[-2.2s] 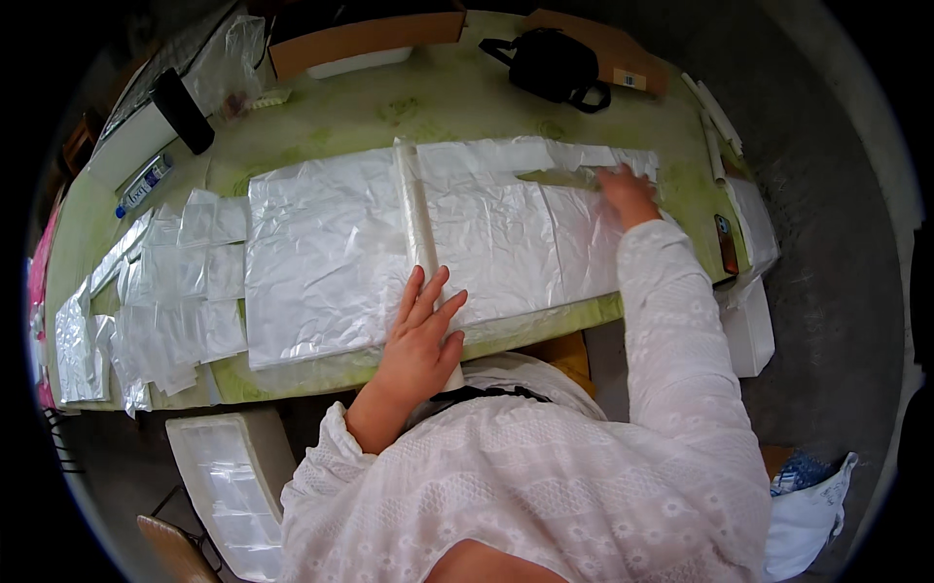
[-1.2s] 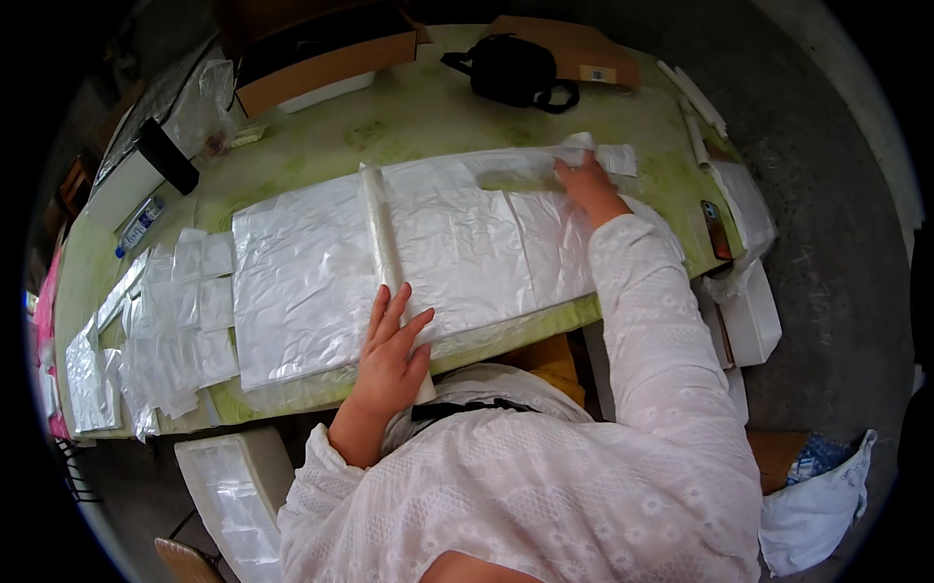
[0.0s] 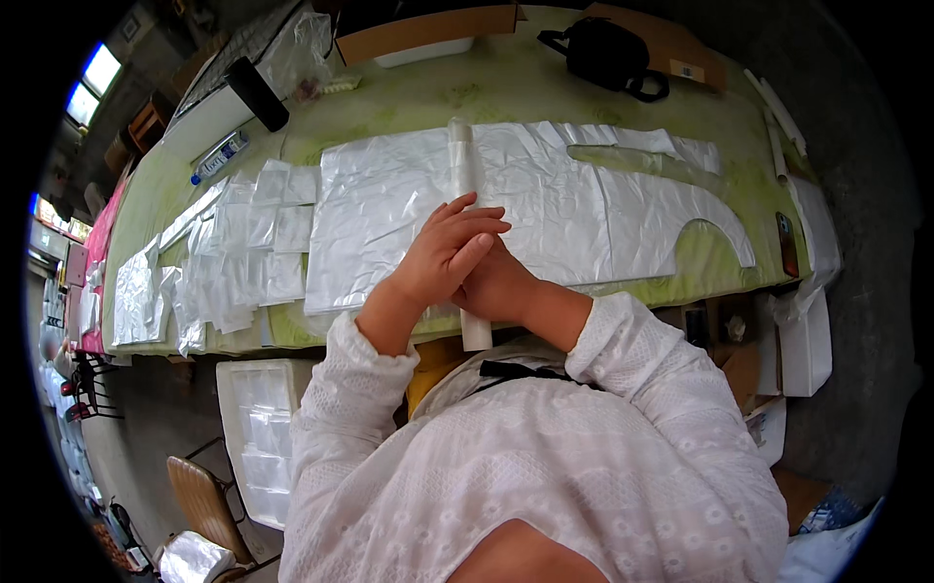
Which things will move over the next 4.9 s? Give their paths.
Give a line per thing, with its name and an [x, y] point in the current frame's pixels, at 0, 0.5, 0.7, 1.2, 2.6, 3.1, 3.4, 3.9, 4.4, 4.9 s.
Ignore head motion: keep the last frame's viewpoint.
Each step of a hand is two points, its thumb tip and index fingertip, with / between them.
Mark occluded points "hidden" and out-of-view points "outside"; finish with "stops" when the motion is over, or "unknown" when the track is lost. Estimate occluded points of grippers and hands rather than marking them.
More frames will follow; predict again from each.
white plastic tube: [468, 226] [434, 230] [402, 235] [330, 238] [563, 276] [632, 299] [559, 225] [576, 184] stops
thin white plastic apron: [445, 207] [417, 212] [395, 216] [333, 220] [495, 190] [489, 202] [498, 227] [506, 241] [511, 264] [514, 223]
left hand: [483, 246]/[493, 229] [442, 248]/[453, 232] [379, 258]/[378, 240] [353, 251]/[331, 210] [484, 154]/[462, 133] [485, 170]/[487, 146] [504, 271]/[510, 231] [515, 363]/[532, 291] [490, 347]/[508, 296] [502, 264]/[482, 211]
right hand: [450, 285]/[436, 264] [426, 321]/[418, 317] [454, 329]/[442, 322] [474, 326]/[467, 318] [612, 372]/[599, 334] [674, 395]/[664, 357] [623, 288]/[626, 251] [572, 293]/[552, 255] [530, 314]/[518, 292] [526, 228]/[536, 240]

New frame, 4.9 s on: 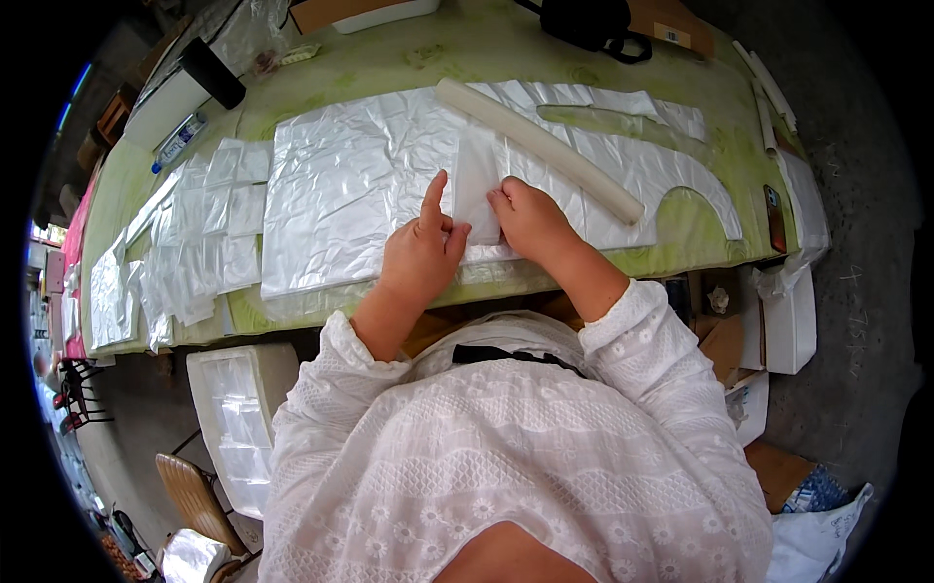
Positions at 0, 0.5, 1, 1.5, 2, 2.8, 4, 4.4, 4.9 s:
thin white plastic apron: [477, 189] [473, 190] [504, 285] [502, 241] [468, 204] [493, 254] [499, 220] [490, 205] [488, 314]
left hand: [465, 234]/[441, 178] [483, 241]/[446, 177] [486, 265]/[493, 219] [474, 263]/[468, 228] [464, 250]/[446, 229] [488, 325]/[505, 251] [490, 242]/[490, 201] [495, 277]/[491, 226] [470, 300]/[485, 293]
right hand: [491, 194]/[502, 207] [488, 201]/[497, 206] [500, 279]/[496, 261] [499, 253]/[497, 245] [476, 216]/[492, 217] [519, 289]/[513, 266] [499, 225]/[516, 219] [505, 219]/[502, 182] [495, 300]/[484, 267]

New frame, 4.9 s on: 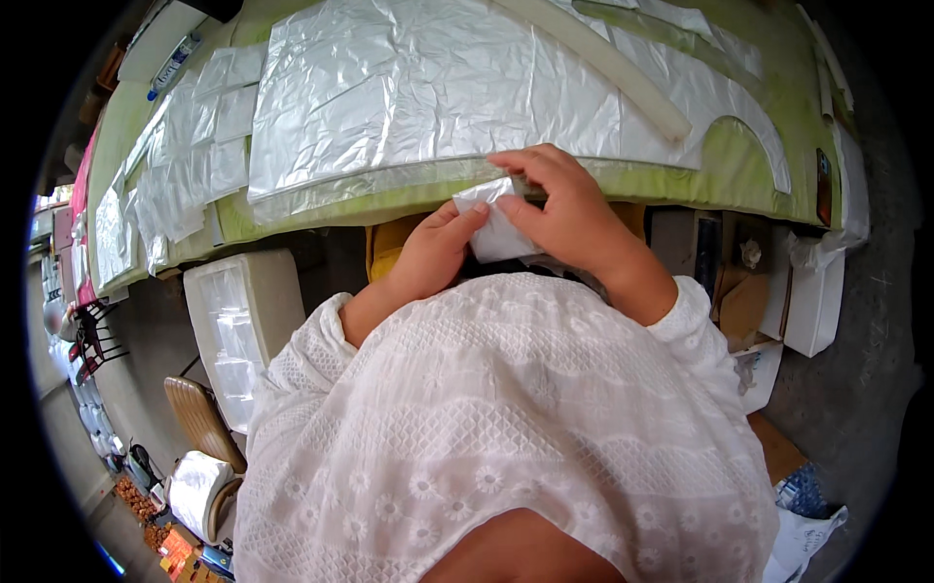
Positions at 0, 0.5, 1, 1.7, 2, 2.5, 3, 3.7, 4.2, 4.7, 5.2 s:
white plastic tube: [601, 54] [601, 54] [601, 54] [571, 43] [579, 70] [570, 86] [553, 89] stops
thin white plastic apron: [493, 219] [483, 185] [226, 161] [235, 157] [227, 160] hidden hidden hidden hidden hidden hidden
left hand: [476, 202]/[496, 196] [459, 207]/[464, 186] [223, 162]/[224, 139] [263, 157]/[255, 129] [280, 144]/[267, 110] [640, 146]/[665, 106] [650, 139]/[641, 131] [645, 125]/[637, 126] [646, 125]/[636, 126] [657, 120]/[645, 111] [656, 107]/[646, 108]
right hand: [505, 204]/[494, 165] [514, 171]/[516, 155] [504, 178]/[501, 167] [635, 134]/[632, 98] [589, 181]/[595, 131] [634, 182]/[640, 166] [663, 216]/[668, 207] [670, 153]/[686, 133] [668, 142]/[684, 135] [678, 159]/[687, 158] [680, 160]/[686, 155]

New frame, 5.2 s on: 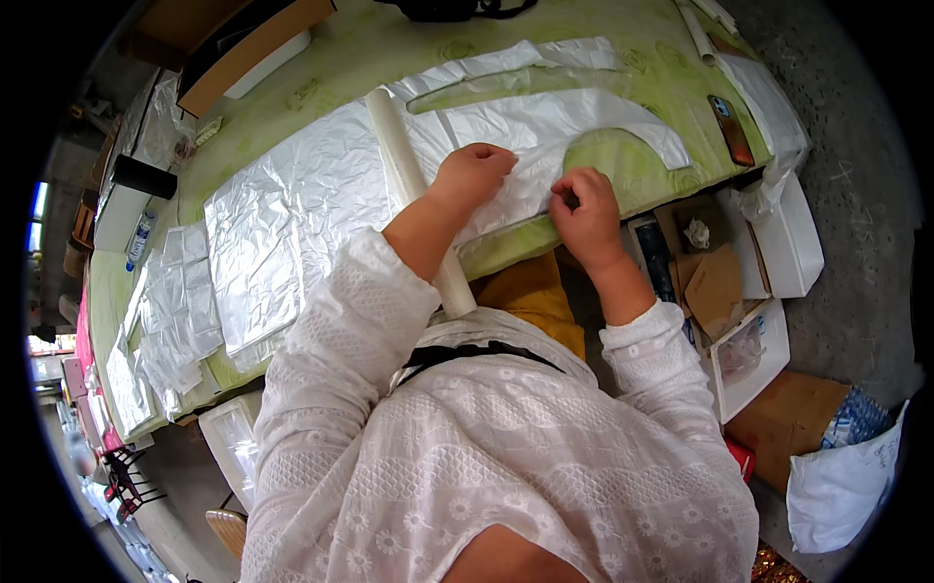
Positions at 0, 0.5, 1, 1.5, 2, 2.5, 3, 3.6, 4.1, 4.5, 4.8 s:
white plastic tube: [412, 194] [412, 194] [412, 194] [412, 194] [412, 194] [412, 194] [397, 201] [365, 220] stops
thin white plastic apron: [382, 197] [395, 190] [395, 182] [390, 191] [378, 186] [358, 188] [360, 195] [353, 200] [379, 193] [364, 191] [357, 201]
left hand: [514, 162]/[511, 165] [520, 174]/[516, 176] [473, 107]/[470, 106] [274, 220]/[260, 208] [405, 235]/[394, 202] [390, 219]/[372, 172] [394, 207]/[396, 165] [382, 249]/[380, 205] [380, 252]/[382, 211] [384, 245]/[382, 209] [382, 242]/[362, 211]
right hand: [558, 198]/[560, 191] [551, 146]/[552, 114] [531, 145]/[539, 98] [583, 121]/[599, 99] [587, 130]/[589, 113] [502, 185]/[491, 169] [408, 266]/[397, 257] [378, 186]/[366, 148] [567, 52]/[616, 43] [476, 135]/[482, 94] [398, 177]/[389, 130]

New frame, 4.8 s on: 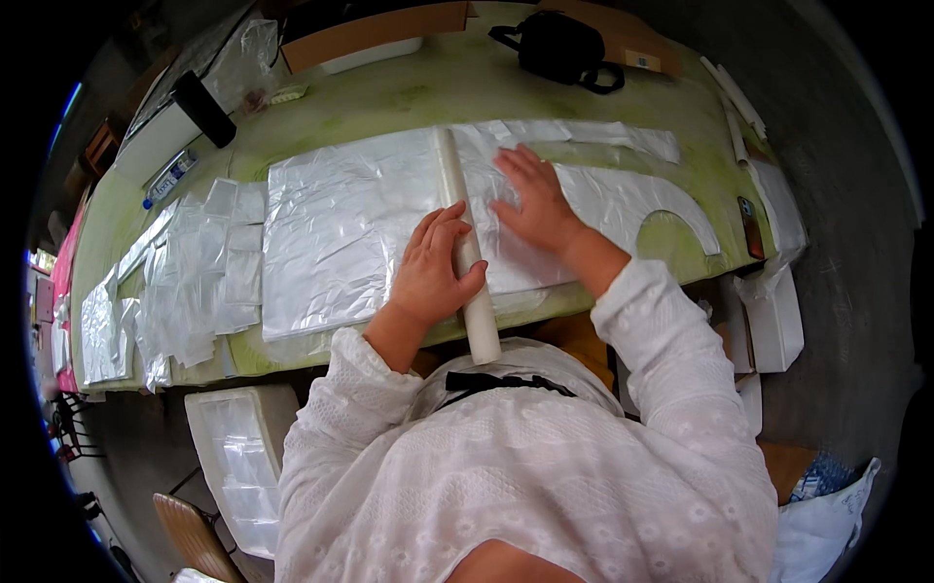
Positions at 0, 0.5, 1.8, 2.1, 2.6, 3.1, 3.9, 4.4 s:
white plastic tube: [466, 240] [432, 240] [269, 265] [290, 257] [440, 271] [428, 254] [554, 297] [499, 228]
thin white plastic apron: [450, 219] [407, 218] [268, 241] [285, 226] [431, 238] [417, 203] [408, 193] [432, 254]
left hand: [473, 265]/[464, 230] [455, 247]/[461, 233] [296, 281]/[259, 240] [306, 268]/[272, 230] [453, 275]/[413, 236] [445, 266]/[401, 223] [410, 181]/[394, 159] [440, 275]/[440, 265]
right hand: [495, 208]/[497, 162] [417, 292]/[401, 270] [472, 363]/[465, 360] [477, 356]/[469, 350] [478, 302]/[468, 304] [458, 328]/[443, 320] [607, 383]/[598, 347] [565, 271]/[556, 226]

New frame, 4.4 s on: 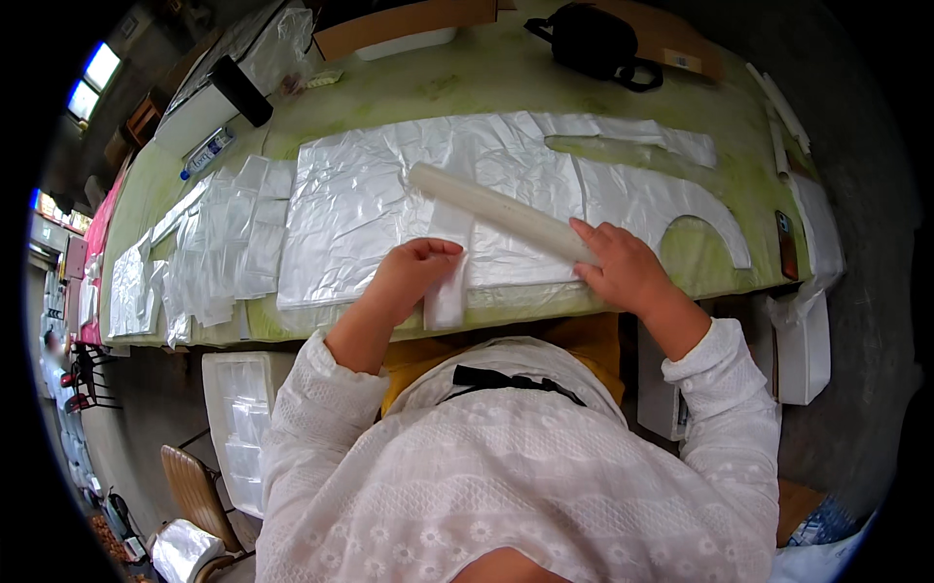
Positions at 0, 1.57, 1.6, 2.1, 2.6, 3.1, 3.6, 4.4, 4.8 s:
white plastic tube: [518, 220] [546, 192] stops
thin white plastic apron: [450, 240] [484, 237] [483, 232] [476, 236] [487, 288] [489, 283] [481, 258] [475, 254] [470, 346]
left hand: [453, 261]/[456, 252] [468, 274]/[463, 230] [467, 272]/[457, 225] [494, 271]/[475, 212] [475, 335]/[487, 278] [461, 297]/[472, 274] [462, 279]/[454, 271] [474, 322]/[457, 279] [464, 329]/[475, 325]
right hand: [583, 269]/[576, 222] [489, 251]/[491, 246] [488, 246]/[491, 243] [480, 236]/[493, 236] [511, 327]/[509, 301] [509, 297]/[505, 279] [493, 270]/[510, 269] [491, 259]/[488, 224] [485, 338]/[474, 298]

